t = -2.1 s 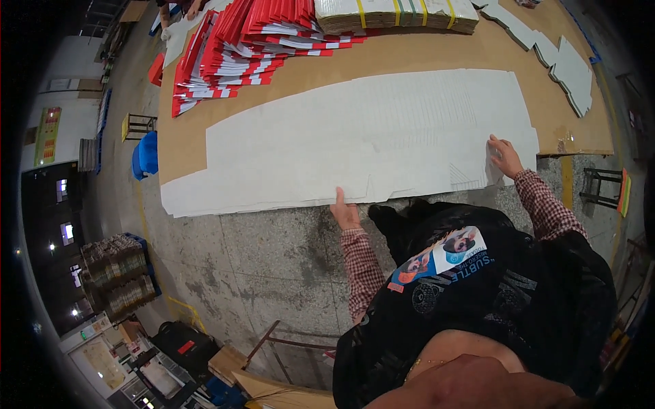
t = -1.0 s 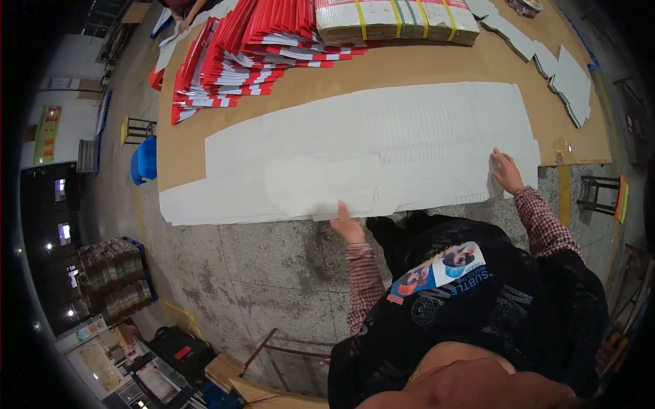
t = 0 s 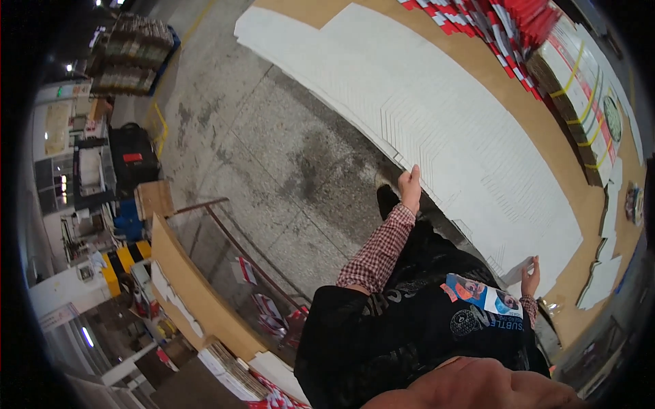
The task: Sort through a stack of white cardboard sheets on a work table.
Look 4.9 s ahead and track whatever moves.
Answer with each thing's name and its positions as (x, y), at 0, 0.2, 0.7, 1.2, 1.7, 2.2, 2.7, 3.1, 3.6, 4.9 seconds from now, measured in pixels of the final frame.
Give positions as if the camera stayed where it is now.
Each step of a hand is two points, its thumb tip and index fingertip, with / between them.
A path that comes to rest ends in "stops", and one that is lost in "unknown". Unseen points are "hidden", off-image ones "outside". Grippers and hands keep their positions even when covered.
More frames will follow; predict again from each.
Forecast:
long fanned stack of white cardboard sheets: (435, 128) (438, 126) (435, 125) (428, 118) stops
left hand: (416, 167)/(410, 182) (420, 167)/(413, 183) (422, 171)/(421, 187) (428, 178)/(419, 147) (424, 180)/(416, 145) (423, 181)/(415, 144) (423, 182)/(418, 146) stops
right hand: (525, 269)/(535, 257) (529, 267)/(537, 256) (538, 236)/(543, 228) (460, 128)/(459, 121) (434, 110)/(432, 101) (433, 109)/(443, 114) (437, 111)/(443, 111) (440, 117)/(448, 121) (443, 119)/(452, 125) (447, 121)/(451, 119)

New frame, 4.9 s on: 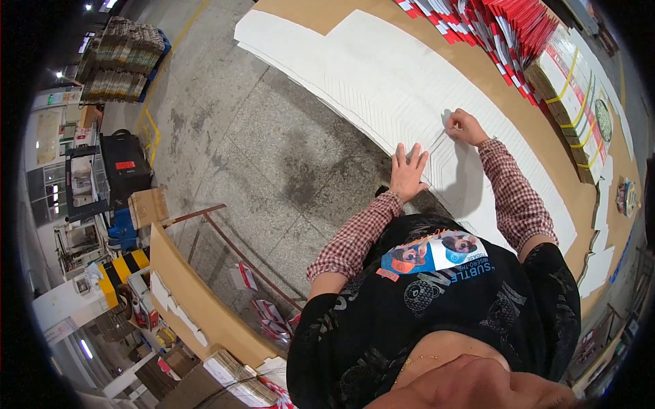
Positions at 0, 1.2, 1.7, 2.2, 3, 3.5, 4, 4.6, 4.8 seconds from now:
long fanned stack of white cardboard sheets: (432, 120) (434, 119) (435, 119) (435, 119) (435, 122) (436, 123) (435, 123) (418, 114) (414, 115)
right hand: (449, 127)/(453, 126) (450, 132)/(458, 132) (455, 132)/(460, 132) (458, 138)/(458, 135) (459, 142)/(459, 139) (463, 147)/(462, 144) (464, 152)/(464, 149) (489, 260)/(479, 259) (487, 246)/(479, 237)

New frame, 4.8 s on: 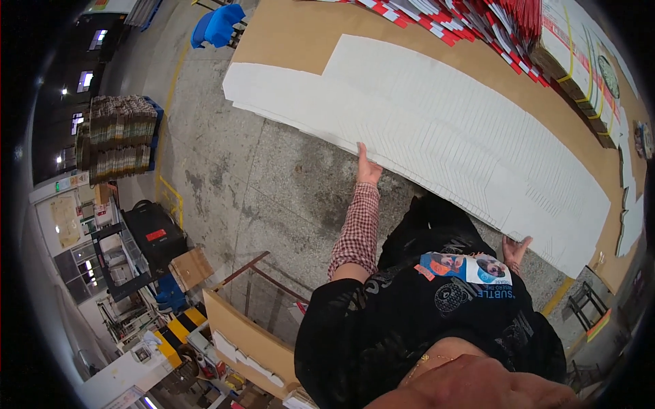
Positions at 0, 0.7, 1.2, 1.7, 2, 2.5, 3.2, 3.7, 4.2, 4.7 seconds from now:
long fanned stack of white cardboard sheets: (433, 130) (418, 122) (368, 105) (346, 91) (341, 93) (384, 105) (378, 104) (373, 103) (389, 109) (406, 115)
left hand: (360, 143)/(371, 139) (359, 139)/(363, 136) (301, 117)/(308, 115) (270, 107)/(277, 104) (263, 104)/(271, 102) (250, 108)/(259, 106) (251, 106)/(261, 105) (232, 123)/(243, 126) (361, 67)/(367, 61) (465, 81)/(467, 74)
right hand: (530, 236)/(520, 228) (519, 227)/(515, 223) (482, 186)/(477, 184) (443, 165)/(439, 163) (429, 162)/(427, 162) (409, 157)/(413, 154) (408, 161)/(410, 160) (408, 161)/(407, 157) (437, 211)/(423, 191) (445, 211)/(441, 181)

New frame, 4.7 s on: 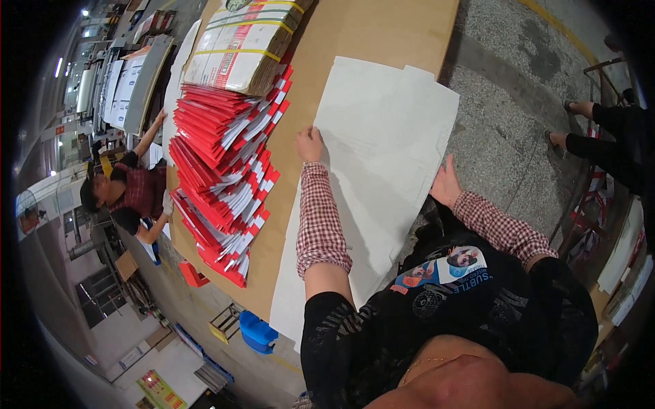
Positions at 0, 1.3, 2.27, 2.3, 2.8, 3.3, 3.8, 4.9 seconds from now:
long fanned stack of white cardboard sheets: (358, 189) (349, 224) (341, 241) (341, 244) (342, 251) (332, 275) (325, 285) (324, 284)
left hand: (317, 129)/(310, 126) (335, 249)/(329, 242) (321, 268)/(321, 265) (323, 268)/(322, 264) (321, 272)/(318, 267) (347, 338)/(343, 338) (348, 335)/(341, 313) (365, 310)/(374, 285)
right hand: (452, 153)/(422, 155) (439, 170)/(417, 175) (424, 224)/(401, 219) (420, 224)/(394, 217) (426, 221)/(404, 213) (417, 232)/(415, 221) (315, 305)/(305, 300) (298, 311)/(291, 305)

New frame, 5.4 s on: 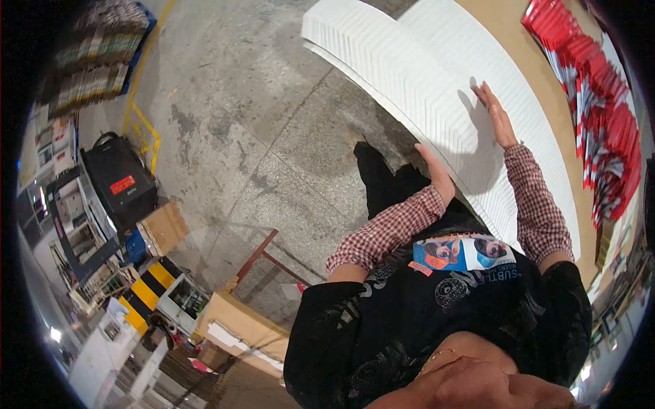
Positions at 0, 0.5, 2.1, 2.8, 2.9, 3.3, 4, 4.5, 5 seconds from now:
long fanned stack of white cardboard sheets: (466, 107) (451, 97) (415, 70) (388, 56) (393, 52) (392, 51) (378, 42) (407, 76) (452, 123)
right hand: (492, 105)/(485, 82) (420, 29)/(414, 16) outside outside outside outside outside outside (313, 116)/(320, 105)

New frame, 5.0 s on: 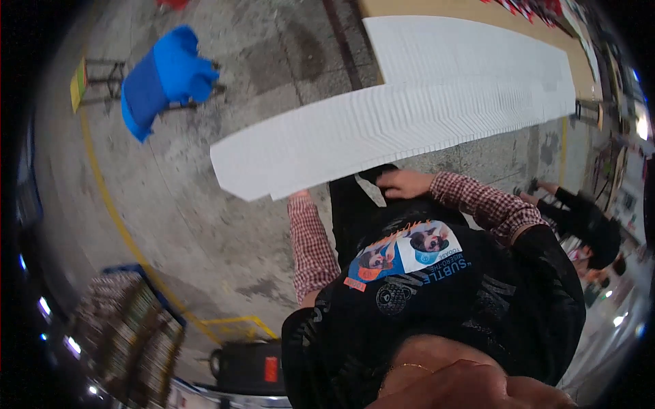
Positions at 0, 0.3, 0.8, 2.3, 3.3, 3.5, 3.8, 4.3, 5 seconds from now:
long fanned stack of white cardboard sheets: (425, 102) (409, 94) (587, 70) stops
small stack of white die-cut cardboard sheets: hidden hidden hidden (559, 26) (559, 26) (559, 26) (559, 26) (555, 25) (574, 35)
left hand: (256, 208)/(258, 187) (249, 195)/(259, 174) (229, 182)/(233, 178) (538, 78)/(536, 76) (560, 85)/(559, 81) (563, 78)/(562, 75) (557, 67)/(554, 64) (559, 69)/(556, 65) (567, 57)/(563, 50)
right hand: (372, 209)/(360, 198) (388, 183)/(380, 179) (440, 147)/(411, 131) (508, 183)/(496, 184) (565, 105)/(551, 103) (568, 92)/(556, 89) (575, 70)/(571, 70) (559, 34)/(554, 37) (567, 39)/(564, 38)

